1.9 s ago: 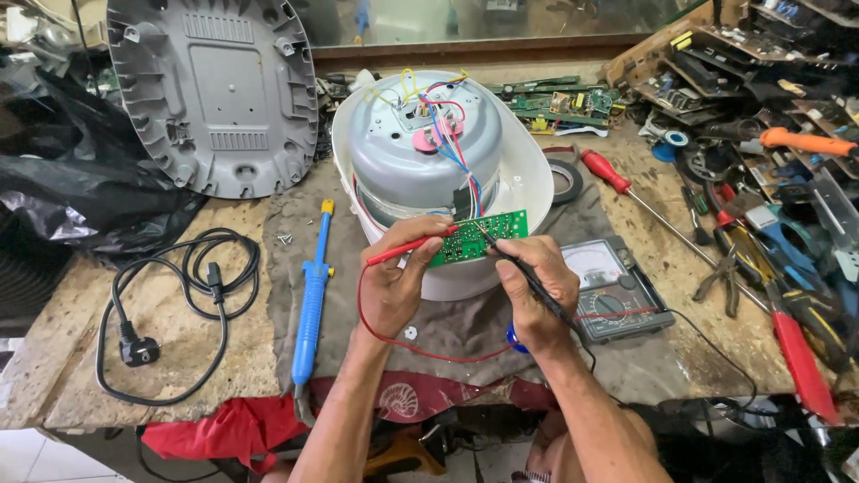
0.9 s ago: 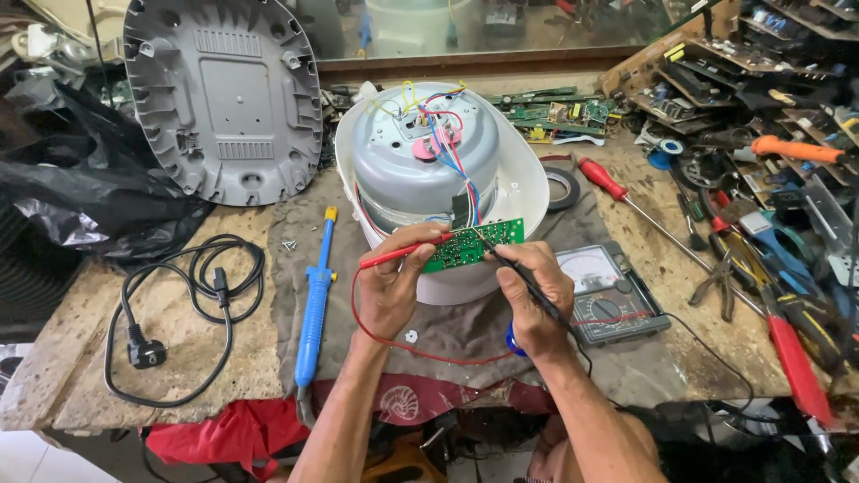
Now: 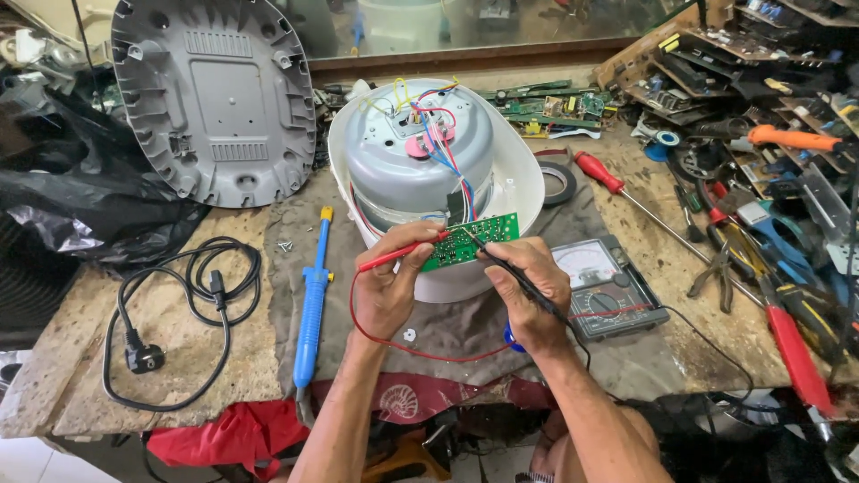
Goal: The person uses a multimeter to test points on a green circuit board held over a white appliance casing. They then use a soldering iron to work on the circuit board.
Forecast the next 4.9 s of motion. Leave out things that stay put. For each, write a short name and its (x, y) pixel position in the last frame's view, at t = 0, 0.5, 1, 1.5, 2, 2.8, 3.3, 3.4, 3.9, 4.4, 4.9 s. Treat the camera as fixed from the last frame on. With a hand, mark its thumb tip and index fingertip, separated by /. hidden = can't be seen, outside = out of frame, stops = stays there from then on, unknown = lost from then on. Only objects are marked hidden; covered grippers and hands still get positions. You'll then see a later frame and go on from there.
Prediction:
red multimeter probe: (403, 251) (402, 252) (403, 252) (399, 251) (400, 251) (400, 250) (399, 244) (400, 243) (408, 228) (410, 229) (405, 234)
black multimeter probe: (522, 279) (520, 280) (521, 279) (520, 281) (517, 284) (515, 281) (515, 282) (515, 281) (514, 286) (514, 288) (502, 290)
left hand: (431, 242)/(437, 235) (430, 241)/(436, 234) (431, 241)/(438, 235) (427, 241)/(434, 235) (427, 241)/(435, 234) (426, 241)/(433, 233) (427, 235)/(435, 227) (428, 233)/(435, 226) (438, 222)/(441, 217) (439, 222)/(444, 219) (432, 224)/(437, 219)
right hand: (491, 266)/(487, 247) (489, 266)/(486, 249) (488, 264)/(487, 248) (490, 268)/(487, 251) (486, 272)/(485, 250) (481, 272)/(482, 249) (487, 273)/(485, 248) (485, 272)/(483, 249) (478, 276)/(480, 252) (482, 283)/(478, 256) (469, 273)/(472, 253)

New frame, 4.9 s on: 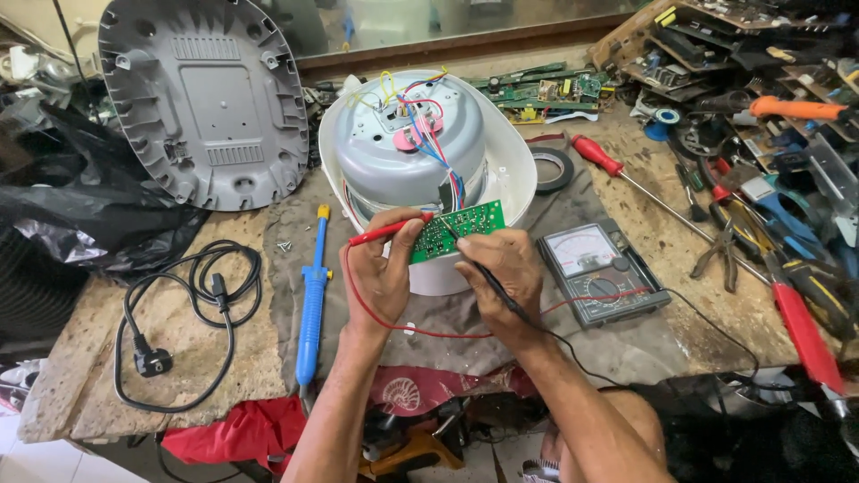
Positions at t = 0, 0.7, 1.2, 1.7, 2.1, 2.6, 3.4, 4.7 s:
right hand: (457, 265)/(460, 245) (452, 263)/(456, 244) (452, 264)/(454, 243) (452, 260)/(455, 242) (454, 262)/(456, 243) (454, 262)/(457, 244) (455, 262)/(457, 243) (481, 267)/(477, 241)

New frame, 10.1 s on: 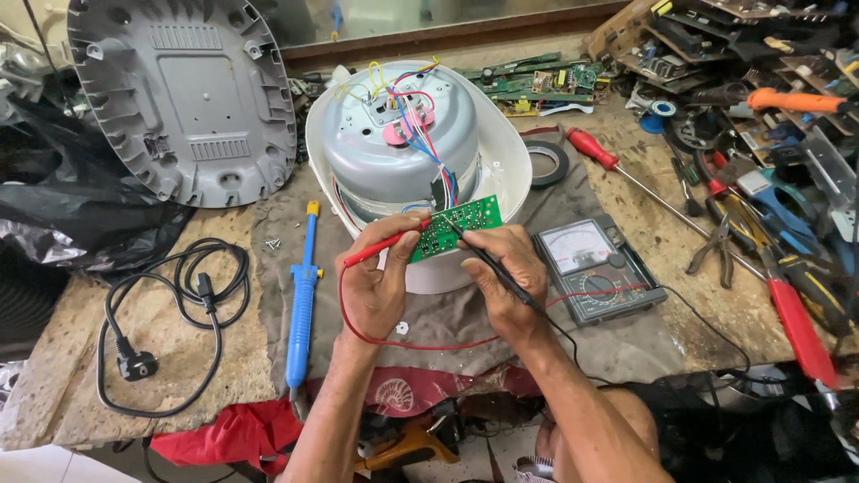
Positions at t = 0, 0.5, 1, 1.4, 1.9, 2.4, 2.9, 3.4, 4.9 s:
black multimeter probe: (495, 267) (494, 266) (496, 272) (495, 272) (509, 260) (514, 256) (511, 259) (504, 263) (486, 281)
right hand: (465, 262)/(463, 236) (464, 262)/(462, 239) (467, 265)/(464, 241) (464, 263)/(463, 241) (479, 251)/(476, 232) (478, 250)/(471, 232) (475, 256)/(470, 234) (471, 258)/(468, 236) (451, 264)/(451, 244)

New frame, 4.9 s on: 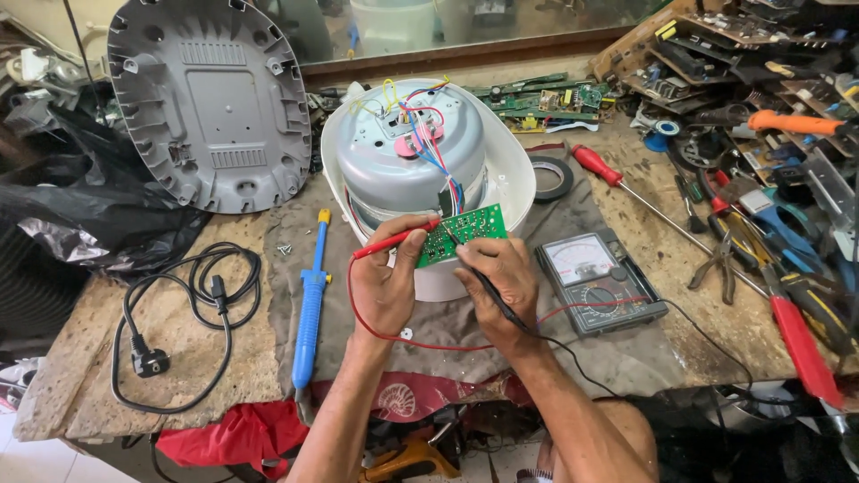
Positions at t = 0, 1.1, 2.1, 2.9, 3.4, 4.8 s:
black multimeter probe: (489, 287) (490, 285) (492, 288) (492, 286) (495, 287) (506, 277)
right hand: (456, 270)/(456, 250) (458, 270)/(458, 248) (459, 271)/(460, 248) (458, 270)/(460, 249) (460, 270)/(461, 249) (477, 263)/(476, 243)

